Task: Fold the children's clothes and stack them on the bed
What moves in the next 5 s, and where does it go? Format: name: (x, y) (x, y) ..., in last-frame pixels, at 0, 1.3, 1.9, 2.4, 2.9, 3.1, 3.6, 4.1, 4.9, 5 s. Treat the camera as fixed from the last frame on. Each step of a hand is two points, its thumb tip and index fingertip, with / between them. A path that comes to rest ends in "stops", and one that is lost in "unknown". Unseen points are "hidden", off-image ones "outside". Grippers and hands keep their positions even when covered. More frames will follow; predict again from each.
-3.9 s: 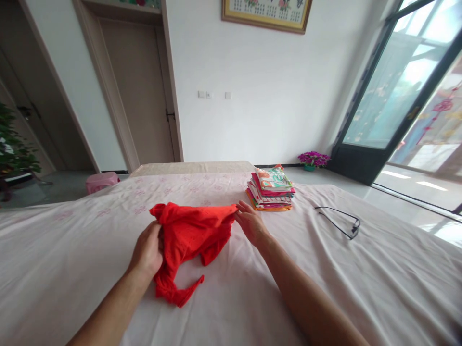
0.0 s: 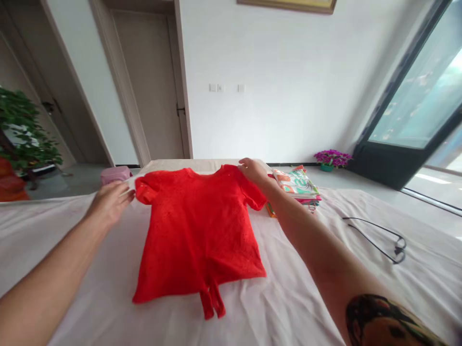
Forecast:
red child's T-shirt: (200, 229) (203, 253) (201, 249) (203, 249) stops
right hand: (240, 169)/(240, 165) (233, 217)/(228, 213) (226, 218)/(226, 208) stops

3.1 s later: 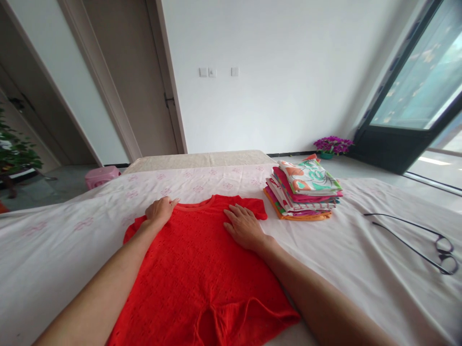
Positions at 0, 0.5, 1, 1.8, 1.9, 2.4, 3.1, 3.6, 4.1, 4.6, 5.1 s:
left hand: (178, 200)/(172, 207) (190, 215)/(184, 205) unknown

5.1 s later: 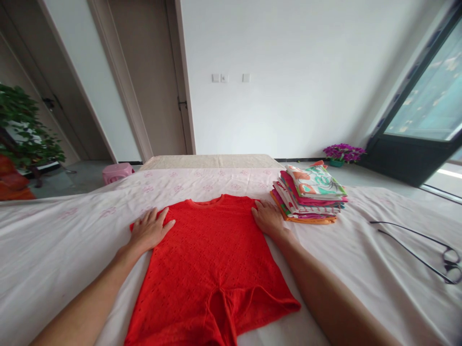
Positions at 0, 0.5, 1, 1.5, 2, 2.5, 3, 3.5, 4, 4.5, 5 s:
left hand: (171, 222)/(165, 209) (193, 211)/(195, 204) (209, 218)/(204, 204) (194, 252)/(191, 231) (198, 282)/(205, 270) (198, 336)/(208, 328) (215, 288)/(212, 289) (206, 331)/(219, 303) outside/(195, 344) (223, 317)/(228, 324) (220, 334)/(226, 324)
right hand: (255, 208)/(256, 202) (255, 208)/(256, 204) (254, 208)/(257, 204) (250, 223)/(244, 213) (235, 269)/(229, 266) (243, 316)/(221, 324) (243, 258)/(248, 270) (242, 263)/(244, 270) (237, 274)/(238, 276) (238, 270)/(241, 275) (241, 262)/(236, 268)

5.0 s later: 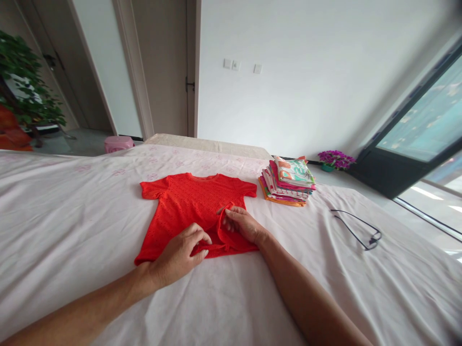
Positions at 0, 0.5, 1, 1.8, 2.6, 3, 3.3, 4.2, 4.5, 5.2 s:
left hand: (205, 249)/(210, 245) (201, 232)/(198, 225) (191, 240)/(199, 235) (195, 239)/(200, 234) (200, 236)/(203, 237) (192, 244)/(198, 247) (194, 244)/(199, 246) (198, 243)/(199, 241) (197, 245)/(199, 246) (188, 252)/(191, 253)
right hand: (226, 211)/(221, 217) (217, 232)/(213, 227) (235, 249)/(225, 244) (227, 248)/(224, 240) (218, 240)/(224, 238) (232, 237)/(222, 237) (223, 250)/(218, 240) (214, 247)/(213, 240) (217, 246)/(214, 244) (233, 248)/(221, 247)

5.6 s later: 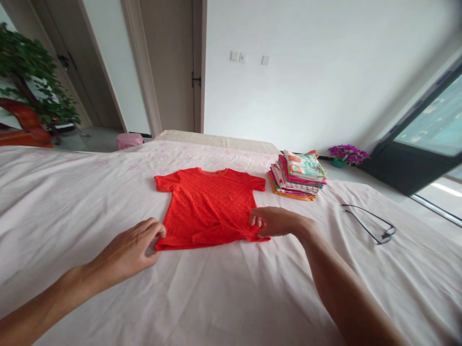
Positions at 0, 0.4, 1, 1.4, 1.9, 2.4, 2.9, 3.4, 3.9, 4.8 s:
left hand: (156, 247)/(162, 242) (159, 243)/(167, 245) (203, 197)/(204, 198) (203, 197)/(199, 185) (212, 180)/(209, 171) (206, 178)/(201, 169) (179, 179)/(179, 173) (161, 176)/(153, 175) (163, 169)/(161, 171) (165, 166)/(166, 170)
right hand: (263, 235)/(253, 228) (277, 240)/(262, 239) (238, 200)/(234, 191) (236, 198)/(237, 187) (213, 180)/(215, 172) (232, 179)/(235, 172) (242, 184)/(244, 176) (245, 183)/(246, 176) stops

